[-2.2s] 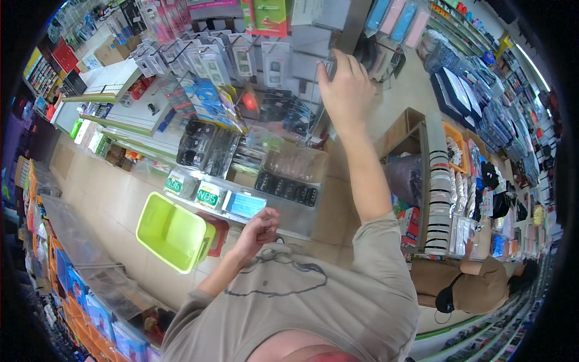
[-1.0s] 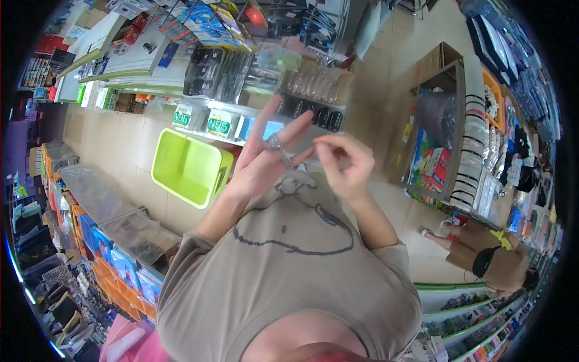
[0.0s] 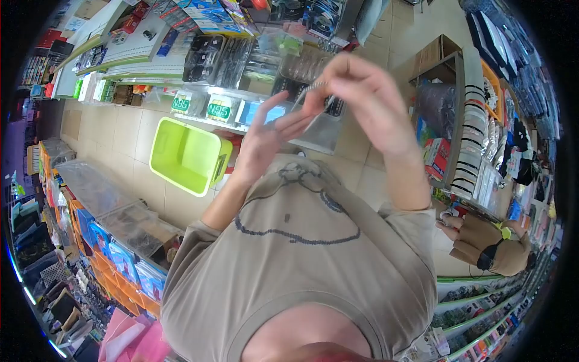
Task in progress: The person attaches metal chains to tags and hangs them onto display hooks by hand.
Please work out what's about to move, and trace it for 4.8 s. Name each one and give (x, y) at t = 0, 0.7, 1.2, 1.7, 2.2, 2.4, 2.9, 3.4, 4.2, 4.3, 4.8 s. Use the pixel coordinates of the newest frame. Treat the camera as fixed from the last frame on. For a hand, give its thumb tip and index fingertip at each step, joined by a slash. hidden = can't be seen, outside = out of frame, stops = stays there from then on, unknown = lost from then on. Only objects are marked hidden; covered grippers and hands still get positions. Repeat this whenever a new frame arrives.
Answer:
silver metal chain: (312, 88) (391, 100) (385, 73) (358, 52) (372, 10) (383, 4) outside outside hidden hidden hidden
bunch of silver metal chains: (279, 134) (290, 131) (291, 136) (292, 140) (292, 144) (288, 144) (283, 142) (281, 140) (284, 123) (288, 125) (309, 114)
left hand: (273, 129)/(283, 93) (303, 120)/(302, 93) (314, 129)/(316, 118) (299, 125)/(307, 110) (299, 123)/(312, 115) (292, 122)/(309, 114) (283, 119)/(298, 111) (280, 119)/(296, 113) (248, 105)/(286, 83) (256, 104)/(292, 83) (268, 100)/(305, 88)

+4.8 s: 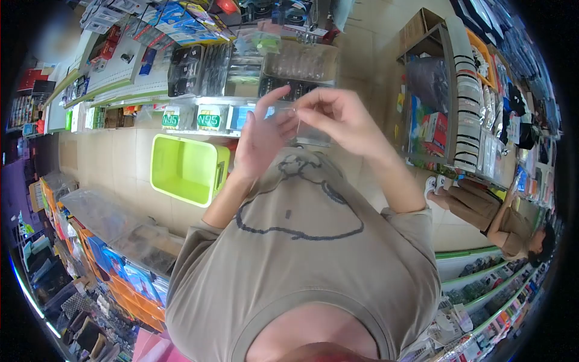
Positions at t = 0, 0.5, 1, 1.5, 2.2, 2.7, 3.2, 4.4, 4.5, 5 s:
bunch of silver metal chains: (291, 116) (247, 84) (233, 91) (248, 79) (183, 70) (163, 68) (174, 85) (206, 102) (206, 103) (236, 77)
left hand: (245, 110)/(284, 88) (226, 131)/(244, 97) (214, 110)/(215, 96) (186, 100)/(184, 91) (172, 74)/(182, 64) (170, 72)/(186, 62) (145, 54)/(172, 44) (94, 65)/(153, 30) (109, 49)/(177, 20) (184, 21)/(258, 18)
right hand: (303, 115)/(297, 115) (299, 55)/(252, 43) (400, 15)/outside unknown

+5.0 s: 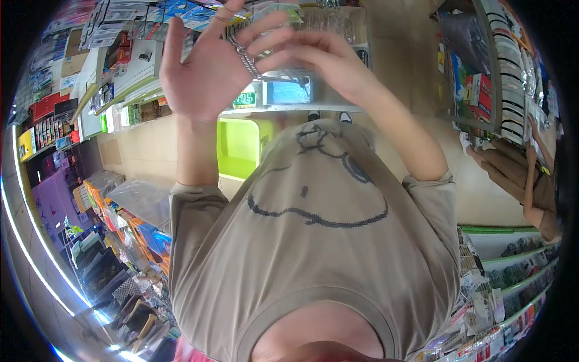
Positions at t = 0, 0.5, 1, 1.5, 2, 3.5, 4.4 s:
bunch of silver metal chains: (246, 59) (258, 65) (261, 72) (267, 69) (255, 53) (201, 94) (260, 85)
left hand: (168, 21)/outside (186, 21)/(255, 0) (219, 29)/(280, 28) (235, 31)/(280, 31) (233, 50)/(265, 29) (204, 88)/(205, 68) (274, 125)/(270, 56)
right hand: (289, 49)/(276, 47) (280, 85)/(262, 78) (269, 83)/(260, 88) (278, 53)/(277, 65) (259, 51)/(260, 55) (322, 40)/(302, 45) (351, 49)/(327, 99)

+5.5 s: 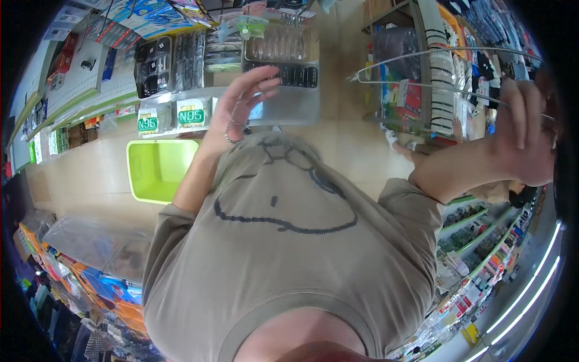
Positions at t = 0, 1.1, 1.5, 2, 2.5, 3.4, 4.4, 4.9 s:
silver metal chain: (434, 68) (342, 3) outside outside hidden hidden hidden hidden
bunch of silver metal chains: (234, 118) (189, 124) (178, 122) (177, 112) (174, 124) (177, 131) (149, 124) (158, 133)
left hand: (233, 135)/(265, 67) (183, 152)/(218, 62) (170, 148)/(205, 64) (166, 136)/(206, 59) (184, 160)/(205, 59) (189, 166)/(199, 68) (152, 135)/(174, 75) (179, 150)/(181, 71)

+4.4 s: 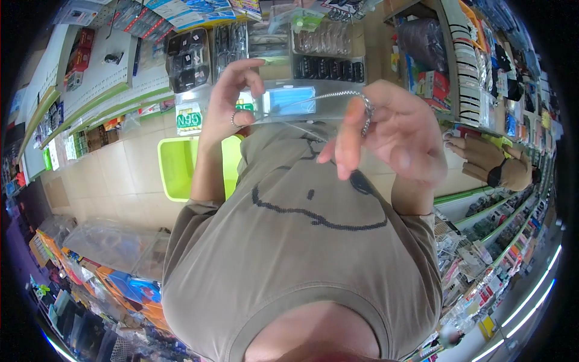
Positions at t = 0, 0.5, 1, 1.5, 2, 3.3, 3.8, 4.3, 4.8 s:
silver metal chain: (317, 100) (304, 105) (280, 99) (282, 119) (288, 139) (303, 147) (345, 152) (393, 61) (421, 8)
bunch of silver metal chains: (239, 116) (256, 126) (267, 116) (279, 122) (282, 138) (259, 136) (221, 130) (231, 134) (247, 131)
left hand: (254, 128)/(261, 62) (288, 147)/(281, 59) (298, 113)/(272, 64) (311, 112)/(276, 67) (318, 148)/(302, 72) (295, 162)/(288, 83) (244, 163)/(236, 72) (257, 170)/(249, 78) (271, 175)/(275, 82)
right hand: (390, 160)/(345, 116) (323, 132)/(288, 93) (301, 128)/(284, 92) (295, 134)/(287, 114) (299, 159)/(293, 135) (327, 137)/(325, 143) (384, 170)/(384, 152) (451, 50)/(452, 42) outside

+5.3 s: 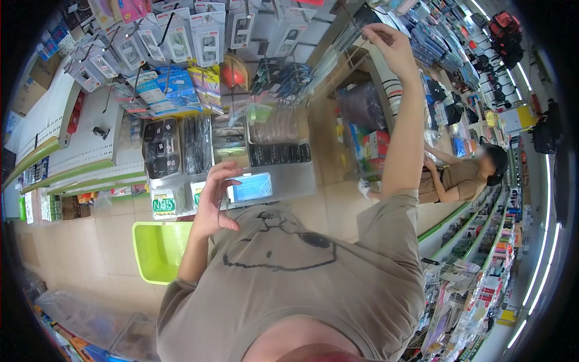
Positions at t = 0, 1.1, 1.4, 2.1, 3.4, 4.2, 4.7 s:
bunch of silver metal chains: (220, 206) (214, 214) (212, 219) (223, 191) (295, 153) (350, 68) (346, 51)
left hand: (239, 234)/(235, 169) (234, 240)/(229, 174) (228, 251)/(233, 170) (241, 222)/(243, 135) (265, 194)/(267, 189) (240, 197)/(237, 186) (249, 192)/(245, 182)
right hand: (367, 31)/(365, 29) (376, 24)/(372, 21) (394, 74)/(381, 72) (257, 189)/(248, 190) (328, 128)/(322, 124) (381, 40)/(378, 33) (373, 30)/(367, 25)

